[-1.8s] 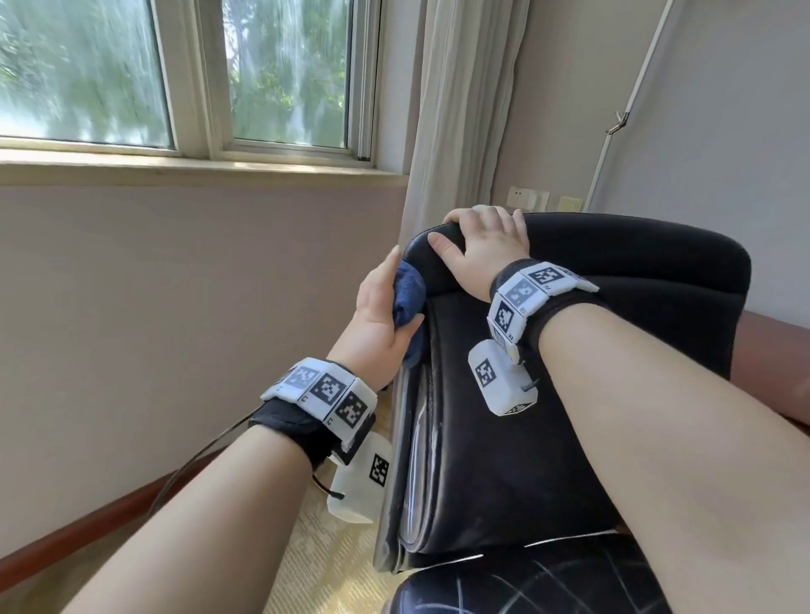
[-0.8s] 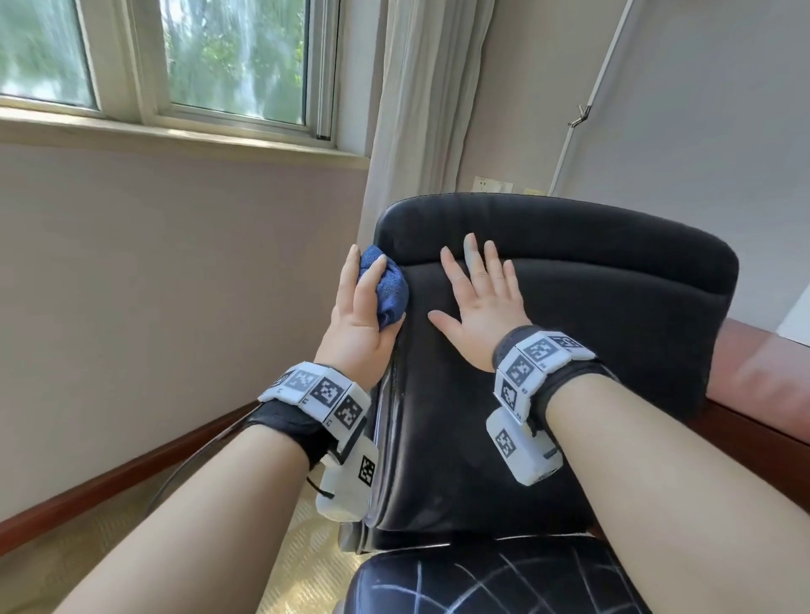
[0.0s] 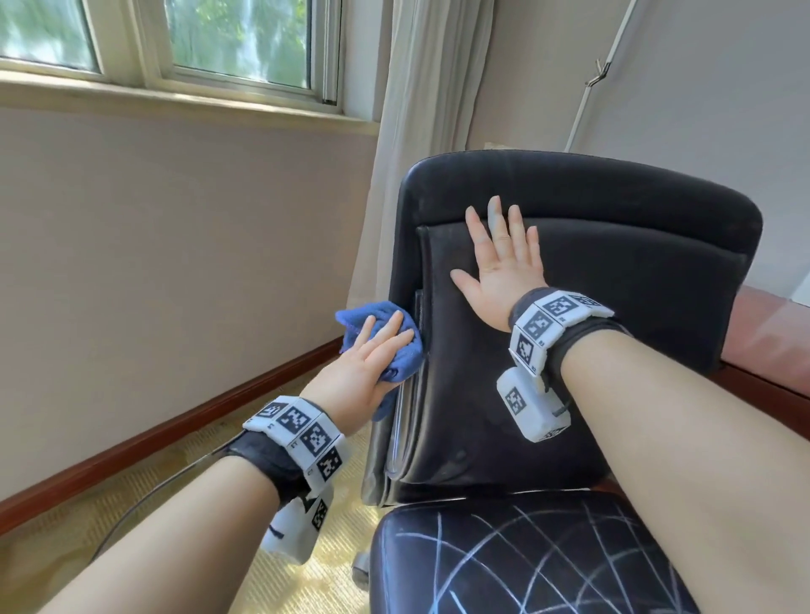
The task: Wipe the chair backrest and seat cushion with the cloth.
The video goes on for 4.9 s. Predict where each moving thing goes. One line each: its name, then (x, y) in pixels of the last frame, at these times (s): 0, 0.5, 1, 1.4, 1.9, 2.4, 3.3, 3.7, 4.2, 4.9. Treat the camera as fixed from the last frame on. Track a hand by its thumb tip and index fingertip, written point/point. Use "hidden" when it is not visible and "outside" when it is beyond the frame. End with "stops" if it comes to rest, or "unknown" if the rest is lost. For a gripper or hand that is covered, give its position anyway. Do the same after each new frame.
blue cloth: (383, 339) (406, 300) (392, 375) (395, 349) (392, 401) (391, 400) (372, 473) (384, 424) (365, 492) (404, 333)
black leather office chair: (551, 386) (546, 385) (554, 404) (547, 404) (548, 419) (553, 398) (520, 406) (522, 408) (519, 402) (543, 405)
left hand: (391, 372)/(409, 324) (407, 319)/(422, 269) (392, 411)/(422, 368) (384, 360)/(409, 308) (389, 435)/(411, 386) (376, 402)/(378, 351) (355, 470)/(358, 429) (386, 438)/(379, 394) (353, 483)/(360, 455) (396, 344)/(392, 312)
right hand: (455, 270)/(469, 210) (450, 274)/(465, 210) (455, 272)/(469, 210) (449, 274)/(463, 212) (451, 276)/(471, 221) (438, 342)/(468, 287) (443, 349)/(476, 310) (443, 347)/(476, 310) (444, 347)/(477, 310) (439, 353)/(472, 313)

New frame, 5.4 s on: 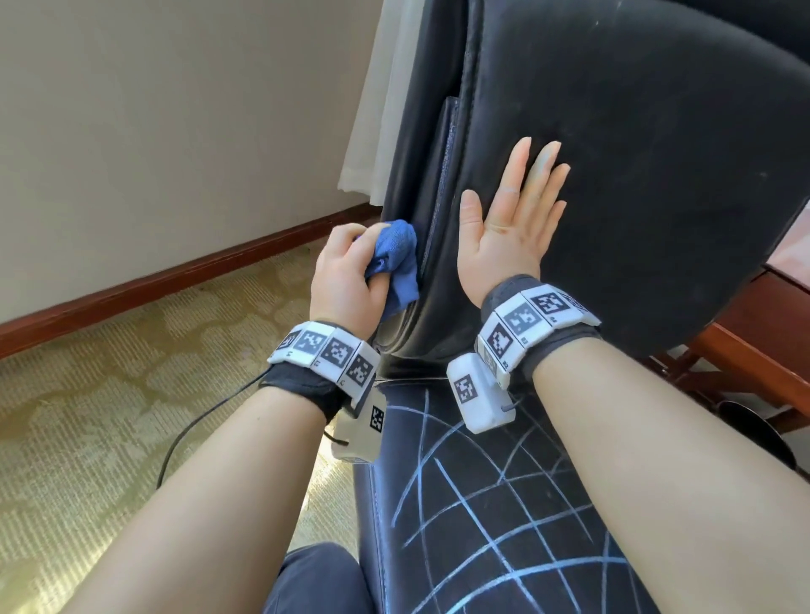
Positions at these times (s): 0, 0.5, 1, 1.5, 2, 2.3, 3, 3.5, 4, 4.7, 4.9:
blue cloth: (396, 262) (376, 276) (391, 268) (376, 325) (340, 307) (381, 167) (343, 360) (322, 373) (356, 361) (355, 351) (358, 354)
black leather office chair: (582, 279) (566, 274) (555, 282) (557, 280) (549, 279) (550, 274) (536, 274) (516, 305) (488, 306) (487, 321) (481, 327)
left hand: (376, 269)/(389, 229) (371, 273)/(365, 244) (372, 276)/(382, 244) (360, 337)/(370, 306) (326, 300)/(326, 295) (371, 163)/(364, 119) (332, 358)/(336, 351) (321, 370)/(310, 352) (341, 359)/(344, 350) (361, 348)/(344, 342) (361, 350)/(345, 348)
right hand: (472, 194)/(523, 147) (475, 192)/(525, 146) (476, 192)/(527, 147) (477, 191)/(530, 149) (478, 192)/(528, 151) (478, 191)/(527, 151) (479, 194)/(533, 154) (410, 353)/(401, 348) (412, 332)/(403, 332) stops

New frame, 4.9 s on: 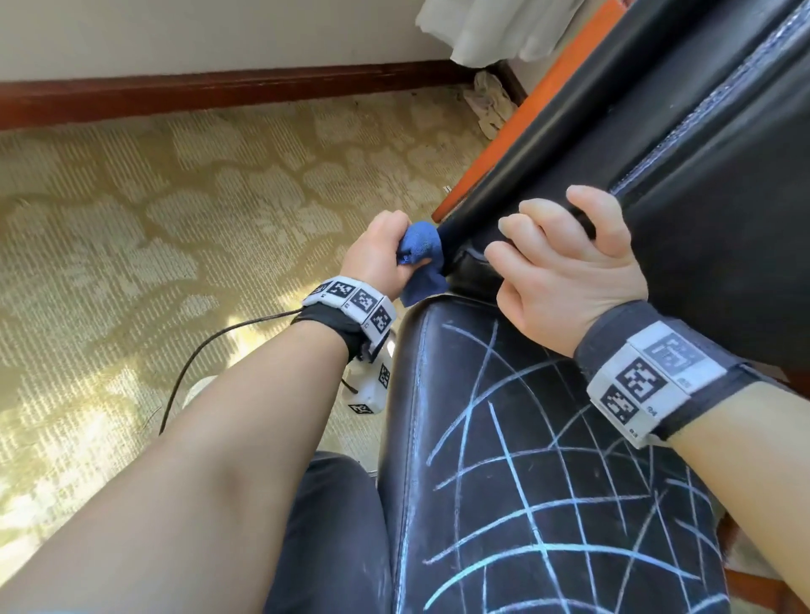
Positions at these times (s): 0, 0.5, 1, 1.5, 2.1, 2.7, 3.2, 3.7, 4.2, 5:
blue cloth: (421, 258) (409, 263) (461, 260) (509, 257) (532, 237) hidden (711, 110) hidden hidden outside
black leather office chair: (652, 279) (697, 259) outside outside outside outside (806, 234) (804, 240) (744, 236) (744, 236)
left hand: (427, 253)/(406, 245) (410, 256)/(384, 245) (455, 246)/(430, 235) (509, 239)/(484, 210) (553, 211)/(507, 186) unknown
right hand: (534, 257)/(521, 256) (538, 270)/(493, 238) (637, 169)/(640, 85) (638, 176)/(655, 67) (760, 196)/outside (805, 228)/outside (730, 239)/outside outside outside outside

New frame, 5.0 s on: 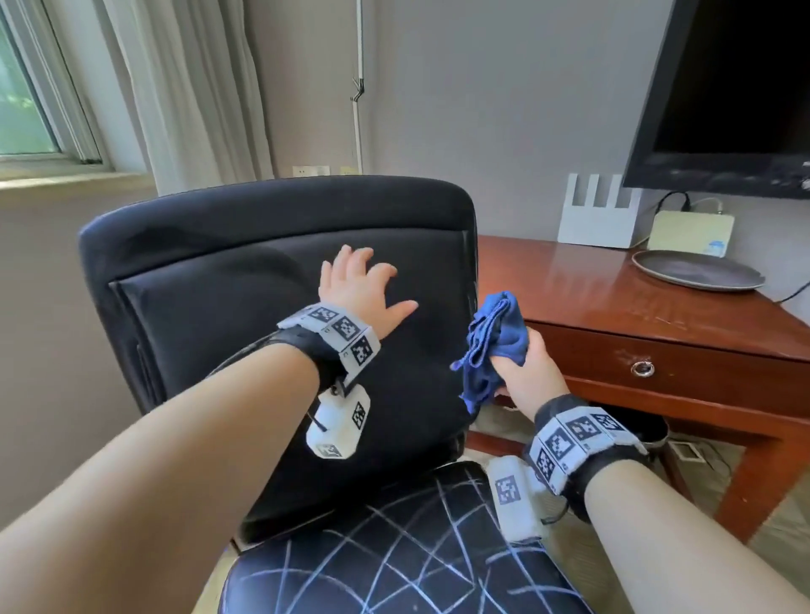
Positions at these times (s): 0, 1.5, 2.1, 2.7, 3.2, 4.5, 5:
blue cloth: (491, 344) (700, 331) outside outside (754, 284) (776, 352) (791, 423)
black leather office chair: (335, 411) (476, 418) (532, 429) (533, 437) (506, 409) (530, 424) (547, 445)
left hand: (412, 298)/(392, 264) (603, 310)/(594, 241) (724, 278)/(727, 196) (702, 282)/(700, 221) (659, 269)/(638, 231) (748, 286)/(741, 205) outside/(777, 220)
right hand: (486, 349)/(502, 333) (711, 342)/(744, 280) outside (804, 305)/outside (749, 291)/(785, 246) (749, 400)/(760, 333) (750, 464)/(782, 400)

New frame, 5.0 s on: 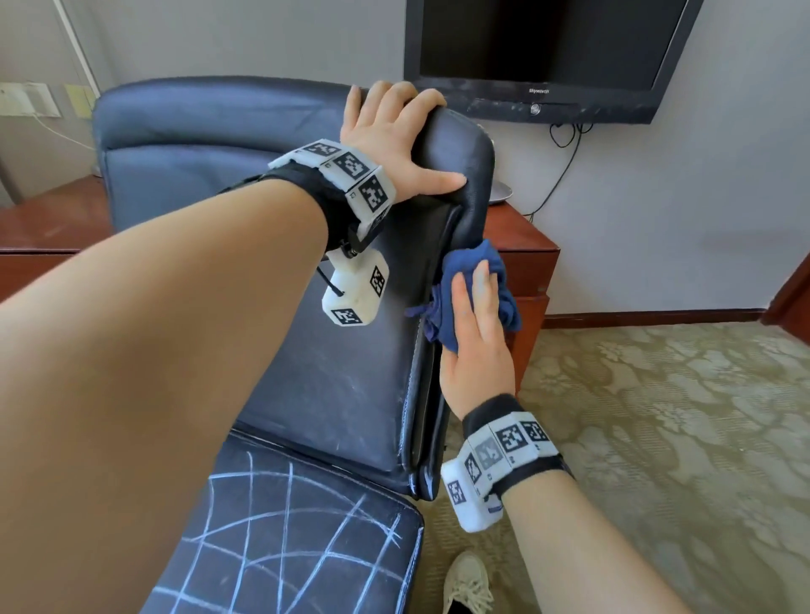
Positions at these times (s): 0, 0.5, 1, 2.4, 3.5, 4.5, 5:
blue cloth: (468, 294) (474, 250) (453, 273) (462, 274) (434, 368) (463, 330) (462, 355)
black leather office chair: (310, 367) (313, 371) (290, 370) (282, 359) (277, 370) (289, 375) (292, 378)
left hand: (461, 180)/(440, 111) (463, 186)/(438, 99) (413, 246)/(405, 188) (395, 237)/(400, 181) (390, 260)/(381, 208) (416, 282)/(384, 210) (426, 299)/(381, 214)
right hand: (450, 336)/(457, 275) (443, 287)/(481, 215) (437, 274)/(472, 242) (428, 311)/(414, 277) (412, 400)/(399, 351) (437, 342)/(445, 296) (458, 351)/(483, 315)

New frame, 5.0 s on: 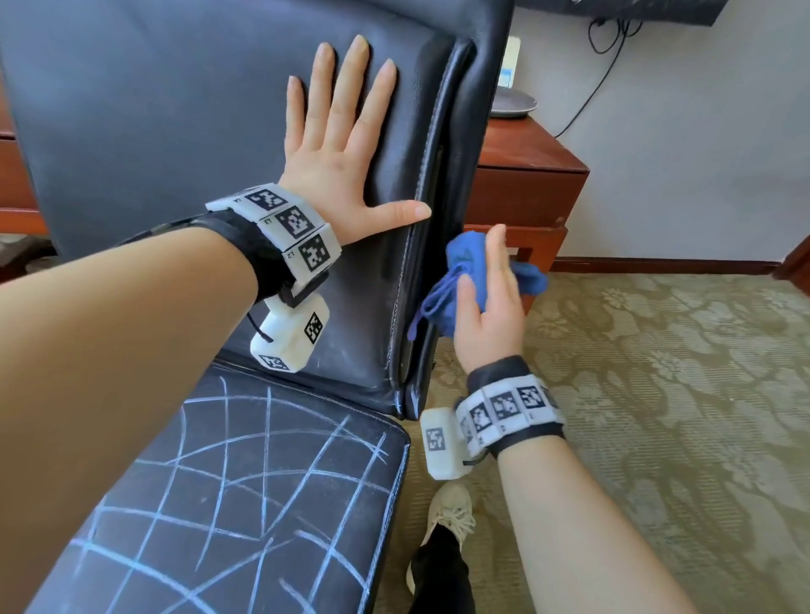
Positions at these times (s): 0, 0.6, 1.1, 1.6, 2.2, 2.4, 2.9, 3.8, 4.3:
blue cloth: (471, 279) (457, 306) (435, 294) (438, 289) (432, 296) (420, 349) (419, 348) (416, 372) (429, 372)
left hand: (434, 198)/(379, 76) (425, 237)/(370, 123) (425, 235)/(370, 123) (425, 230)/(367, 120) (420, 225)/(362, 121) (419, 224)/(361, 121) (418, 224)/(360, 123) (407, 285)/(352, 201) (405, 283)/(347, 198)
right hand: (467, 273)/(501, 230) (455, 302)/(491, 261) (435, 296)/(455, 250) (421, 304)/(446, 260) (418, 307)/(447, 271) (415, 350)/(442, 313) (410, 359)/(435, 325) (412, 373)/(439, 341) (429, 374)/(454, 339)

